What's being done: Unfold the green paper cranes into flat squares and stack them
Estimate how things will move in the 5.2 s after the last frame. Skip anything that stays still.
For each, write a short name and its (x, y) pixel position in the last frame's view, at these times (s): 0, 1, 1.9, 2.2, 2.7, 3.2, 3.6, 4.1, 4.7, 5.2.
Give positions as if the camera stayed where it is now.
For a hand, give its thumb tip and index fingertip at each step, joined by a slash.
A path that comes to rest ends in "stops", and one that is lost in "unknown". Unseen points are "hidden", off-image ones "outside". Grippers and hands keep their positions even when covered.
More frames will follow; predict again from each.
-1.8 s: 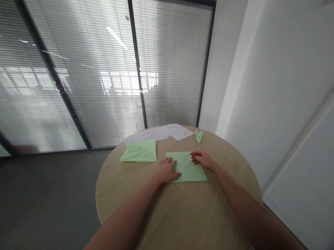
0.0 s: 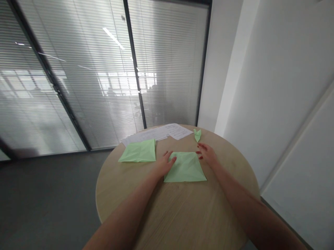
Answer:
flat green paper sheet: (185, 167) (185, 167) (185, 167) (185, 167) (185, 167) (185, 167) (185, 167) (185, 167) (187, 167) (144, 138)
left hand: (174, 157)/(172, 152) (173, 155)/(173, 151) (175, 159)/(176, 155) (174, 161)/(177, 159) (164, 162)/(167, 163) (163, 163)/(167, 163) (163, 159)/(168, 160) (171, 164)/(166, 163) (170, 162)/(171, 157) (133, 147)/(134, 144)
right hand: (198, 147)/(197, 143) (194, 152)/(195, 143) (196, 151)/(194, 148) (195, 152)/(193, 148) (200, 153)/(196, 151) (204, 155)/(203, 153) (204, 154)/(201, 154) (193, 159)/(195, 153) (195, 157)/(195, 151) (197, 154)/(195, 150)

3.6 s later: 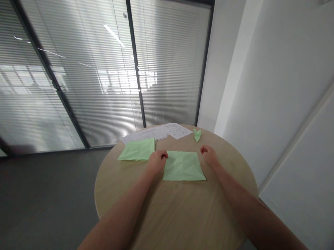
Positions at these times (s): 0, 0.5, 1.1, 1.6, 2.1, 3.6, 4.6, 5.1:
flat green paper sheet: (183, 166) (183, 166) (186, 166) (145, 136) (119, 139) (143, 148) (139, 148) (139, 148)
left hand: (163, 157)/(168, 159) (170, 163)/(166, 162) (169, 161)/(171, 156) (133, 145)/(134, 142) (130, 145)/(121, 139) (135, 143)/(137, 137) (146, 157)/(148, 154) (146, 155)/(147, 157)
right hand: (203, 153)/(201, 153) (193, 158)/(195, 153) (195, 157)/(195, 151) (196, 154)/(194, 150) (196, 155)/(194, 152) (194, 159)/(193, 155) stops

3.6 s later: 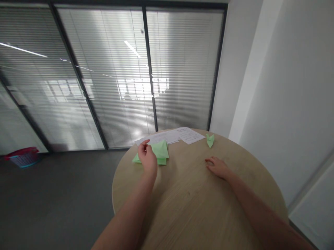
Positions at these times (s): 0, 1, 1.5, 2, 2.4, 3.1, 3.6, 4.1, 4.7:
flat green paper sheet: (156, 151) (152, 151) (152, 151) (152, 154) (153, 154) (151, 154) stops
left hand: (149, 145)/(151, 141) (158, 159)/(160, 156) (158, 158)/(159, 159) (154, 152)/(155, 153) (153, 154)/(154, 156) (162, 160)/(160, 155) (160, 155)/(159, 158) (158, 154)/(159, 154) (159, 154)/(153, 149)

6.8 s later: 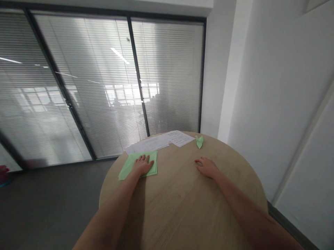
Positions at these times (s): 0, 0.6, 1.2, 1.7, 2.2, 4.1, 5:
green paper crane: (199, 142) (199, 142) (199, 142) (199, 142) (199, 142) (198, 143) (196, 153)
left hand: (153, 161)/(148, 156) (149, 159)/(148, 162) (154, 156)/(153, 160) (129, 155)/(126, 162) (133, 148)/(132, 154) unknown
right hand: (198, 166)/(196, 162) (197, 164)/(197, 160) (197, 164)/(197, 160) (202, 160)/(201, 160) (203, 161)/(202, 162) (201, 141)/(202, 143) (199, 151)/(198, 155)

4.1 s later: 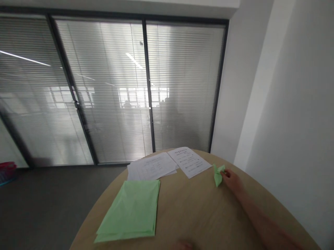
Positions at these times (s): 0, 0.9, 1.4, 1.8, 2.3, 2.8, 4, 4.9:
green paper crane: (218, 176) (219, 202) (220, 202) (221, 202) (222, 213) (209, 249) outside outside
right hand: (221, 172)/(222, 173) (223, 196)/(219, 198) unknown

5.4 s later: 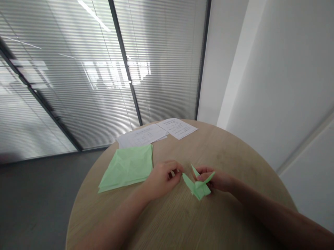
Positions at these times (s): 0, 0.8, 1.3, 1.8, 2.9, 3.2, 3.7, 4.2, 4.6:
green paper crane: (199, 188) (192, 183) (188, 187) (188, 184) (189, 168) (189, 167) (189, 168) (184, 167) (183, 165)
left hand: (179, 175)/(184, 176) (180, 161)/(182, 169) (181, 164)/(181, 166) (185, 170)/(183, 172) (187, 170)/(182, 163) (185, 171)/(183, 164) (184, 170)/(184, 167) (185, 168)/(179, 159) (186, 167)/(180, 161)
right hand: (196, 181)/(197, 182) (192, 175)/(199, 180) (192, 181)/(201, 184) (192, 179)/(200, 183) (195, 170)/(195, 171) (195, 171)/(193, 172) (193, 166)/(194, 169) (189, 172)/(191, 170) (185, 176)/(193, 174)

